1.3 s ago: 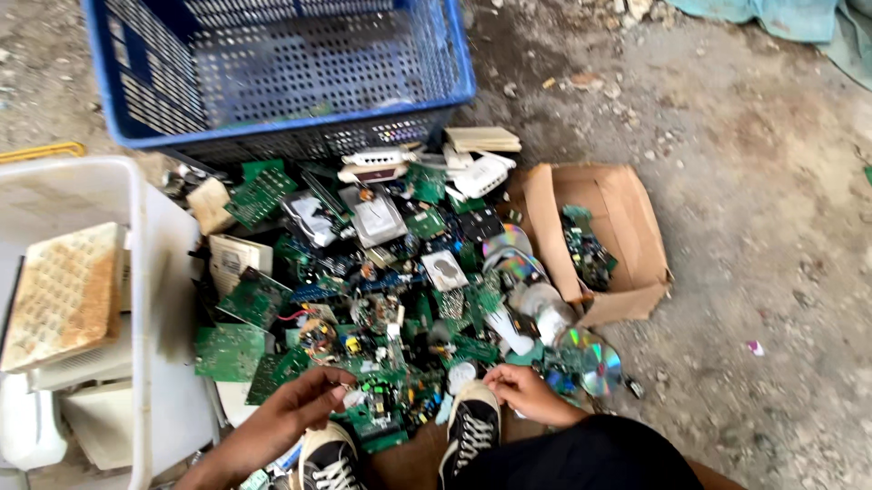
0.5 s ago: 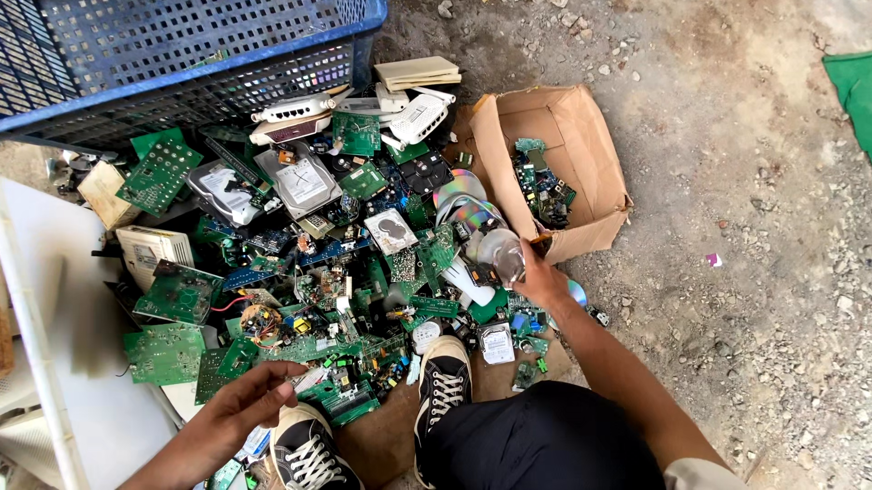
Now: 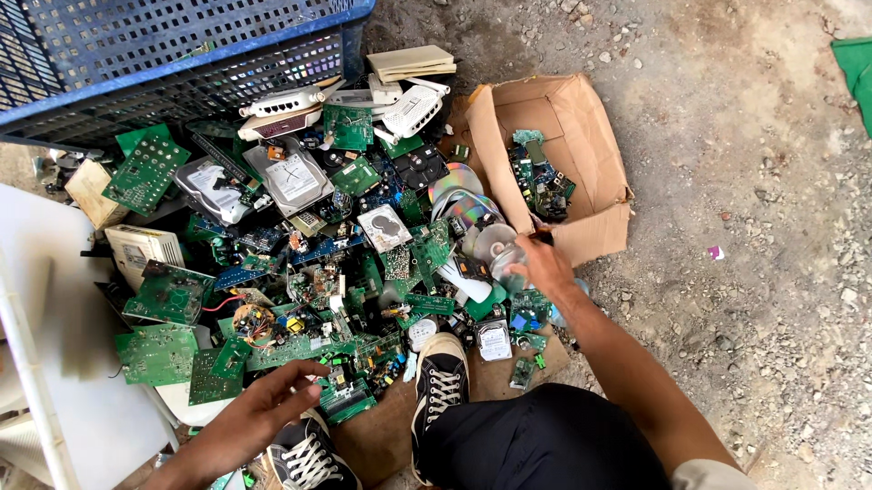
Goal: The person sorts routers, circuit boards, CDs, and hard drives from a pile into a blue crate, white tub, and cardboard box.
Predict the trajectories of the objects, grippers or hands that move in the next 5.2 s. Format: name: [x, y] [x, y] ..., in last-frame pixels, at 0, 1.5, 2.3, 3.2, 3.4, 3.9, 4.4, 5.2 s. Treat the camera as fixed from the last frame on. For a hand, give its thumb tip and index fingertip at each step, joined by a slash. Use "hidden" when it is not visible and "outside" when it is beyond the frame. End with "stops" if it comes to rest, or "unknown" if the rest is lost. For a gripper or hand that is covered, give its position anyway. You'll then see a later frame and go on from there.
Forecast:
red-labelled CD in clear sleeve: [501, 255] [261, 314] [203, 287] outside outside [252, 27] hidden hidden
left hand: [316, 385]/[333, 376] [242, 356]/[251, 340] [178, 373]/[197, 338] [273, 370]/[290, 346] [278, 371]/[295, 348] [272, 377]/[290, 354] [256, 428]/[281, 401] [267, 426]/[292, 406]
right hand: [506, 271]/[517, 245] [339, 286]/[318, 313] [272, 297]/[285, 315] outside [326, 3]/outside [379, 34]/[385, 17] [385, 291]/[379, 291] [314, 237]/[303, 221]

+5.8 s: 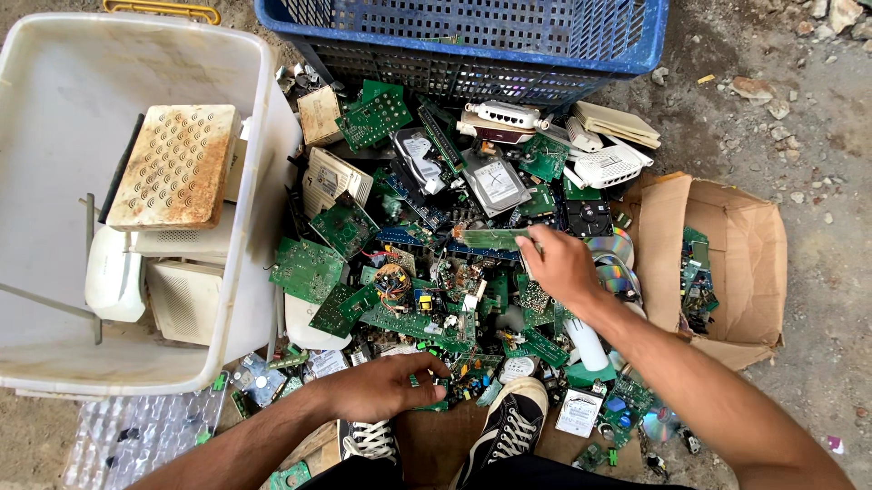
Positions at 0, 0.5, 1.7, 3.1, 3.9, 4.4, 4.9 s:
long narrow green circuit board: [493, 238] [478, 313] [499, 305] hidden hidden hidden hidden
left hand: [443, 387]/[448, 376] [430, 349]/[443, 288] [446, 331]/[446, 313] [403, 340]/[410, 330] [428, 355]/[435, 351] [436, 355]/[443, 350] [441, 358]/[448, 351]
right hand: [519, 242]/[522, 245] [520, 299]/[525, 308] [532, 312]/[518, 307] [685, 281]/[685, 274] [611, 263]/[621, 244] [588, 242]/[606, 213] [612, 231]/[621, 240]

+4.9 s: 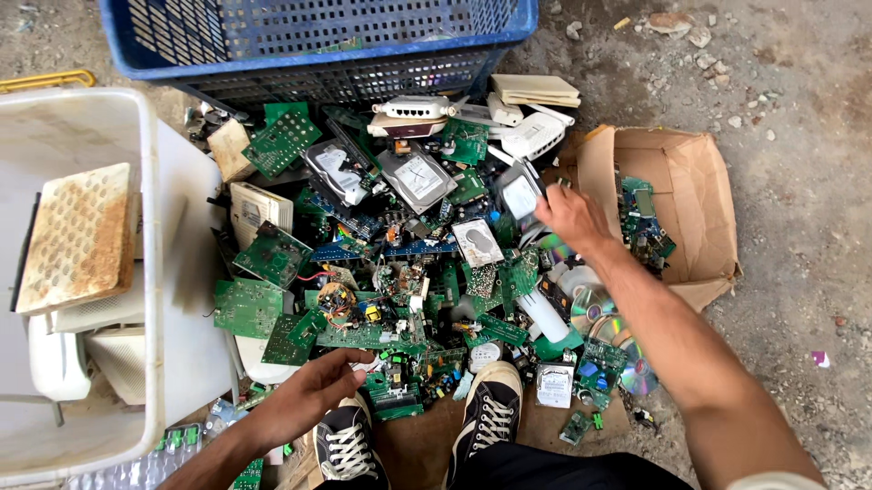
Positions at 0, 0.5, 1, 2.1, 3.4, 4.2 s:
silver hard drive with white label: [520, 195] [473, 262] [391, 342] [380, 359] [293, 282] [265, 33]
left hand: [362, 372]/[378, 361] [361, 370]/[376, 354] [352, 360]/[368, 362] [292, 356]/[338, 382] [272, 313]/[292, 329] [318, 337]/[333, 334]
right hand: [540, 199]/[551, 206] [533, 249]/[525, 268] [463, 333]/[451, 349] [436, 390]/[414, 385] [341, 340]/[328, 311] [309, 51]/[306, 65]

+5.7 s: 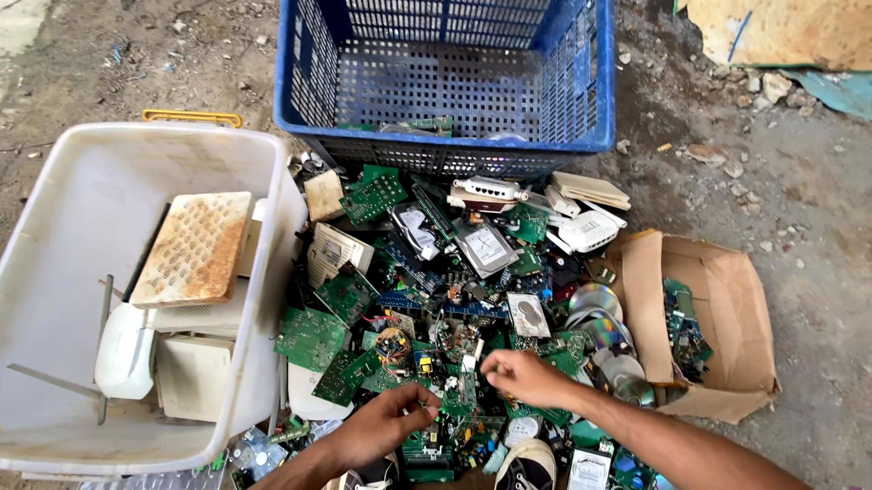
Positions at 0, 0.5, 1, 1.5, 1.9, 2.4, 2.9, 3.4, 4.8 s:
hard drive with X-marked label: [485, 248] [481, 243] [475, 228] [484, 351] [490, 395] [488, 396] [455, 367] [458, 363] [472, 397]
left hand: [433, 411]/[438, 415] [447, 420]/[450, 426] [449, 422]/[452, 426] [414, 400]/[410, 331] [431, 404]/[451, 353] [447, 412]/[448, 376] [420, 370]/[435, 353] [417, 365]/[439, 362] [458, 403]/[466, 411]
right hand: [492, 378]/[485, 375] [474, 288]/[478, 251] [496, 240]/[500, 236] [524, 321]/[519, 340] [531, 350]/[516, 363] [554, 356]/[519, 408] [508, 391]/[517, 404] [504, 388]/[484, 360] [520, 367]/[482, 363]

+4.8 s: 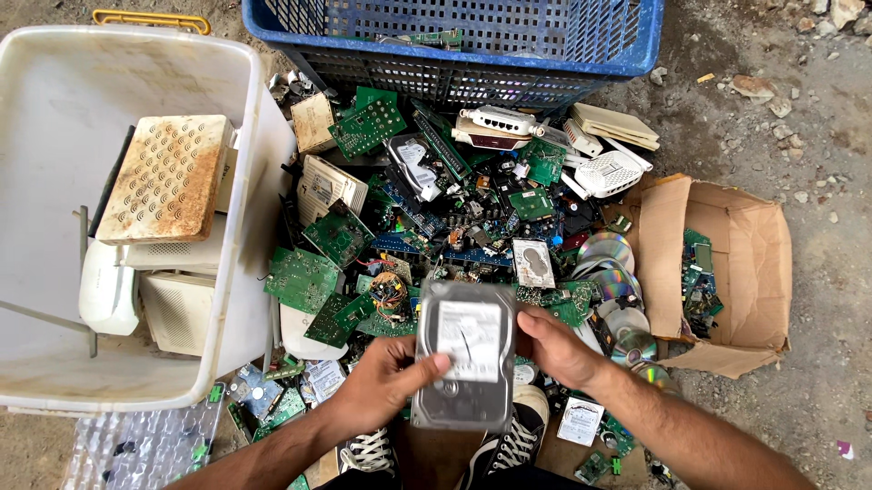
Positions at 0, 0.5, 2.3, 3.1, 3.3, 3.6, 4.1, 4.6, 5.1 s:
hard drive with X-marked label: [465, 354] [421, 284] [333, 24] hidden hidden hidden hidden hidden hidden
white router with two antennas: [609, 173] [609, 173] [609, 173] [609, 173] [609, 173] [606, 170] [632, 188] [539, 278] [464, 325]
left hand: [448, 363]/[457, 369] [415, 310]/[427, 297] [420, 343]/[433, 321] [419, 351]/[432, 344] [419, 348]/[431, 342] [420, 346]/[431, 345] [427, 349]/[437, 348] [448, 352]/[453, 340] [430, 340]/[440, 326]
right hand: [518, 325]/[478, 316] [462, 347]/[441, 323] [390, 0]/outside [505, 304]/[496, 297] [568, 227]/[566, 224] [601, 180]/[590, 194] [625, 213]/[618, 209] [525, 318]/[514, 324] [481, 364]/[468, 352]

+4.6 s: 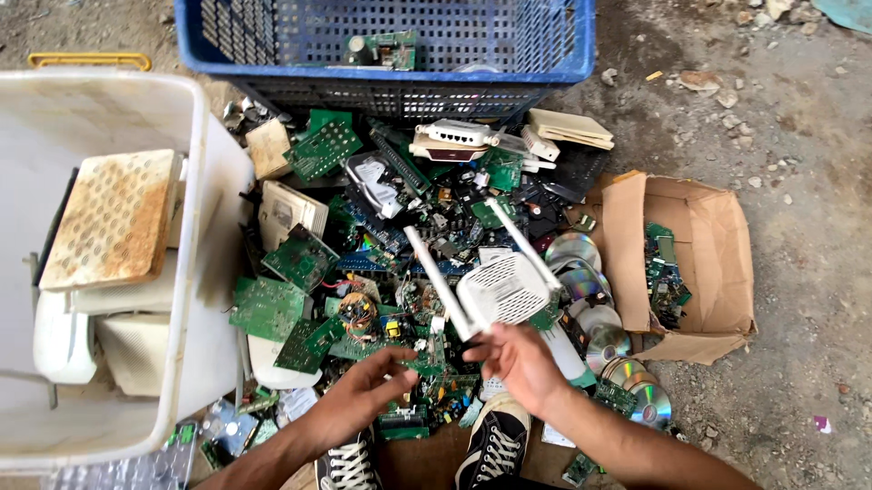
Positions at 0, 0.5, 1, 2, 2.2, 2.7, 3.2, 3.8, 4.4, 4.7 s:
white router with two antennas: [501, 290] [430, 345] [421, 351] [420, 335] [404, 323] [306, 305] [77, 332] [84, 368] [105, 394] [105, 394]
left hand: [412, 375]/[420, 360] [391, 366]/[401, 349] [379, 364]/[384, 350] [380, 354]/[371, 333] [339, 353]/[337, 329] [160, 405]/[199, 388] outside/[26, 453] outside [145, 406]/[162, 400] [314, 437]/[320, 441]
right hand: [491, 331]/[480, 338] [447, 384]/[436, 371] [467, 358]/[459, 330] [432, 384]/[449, 293] [426, 366]/[435, 294] [311, 313]/[346, 315] [32, 384]/[60, 340] [45, 343]/[76, 342] [261, 354]/[272, 342] [326, 406]/[331, 394]

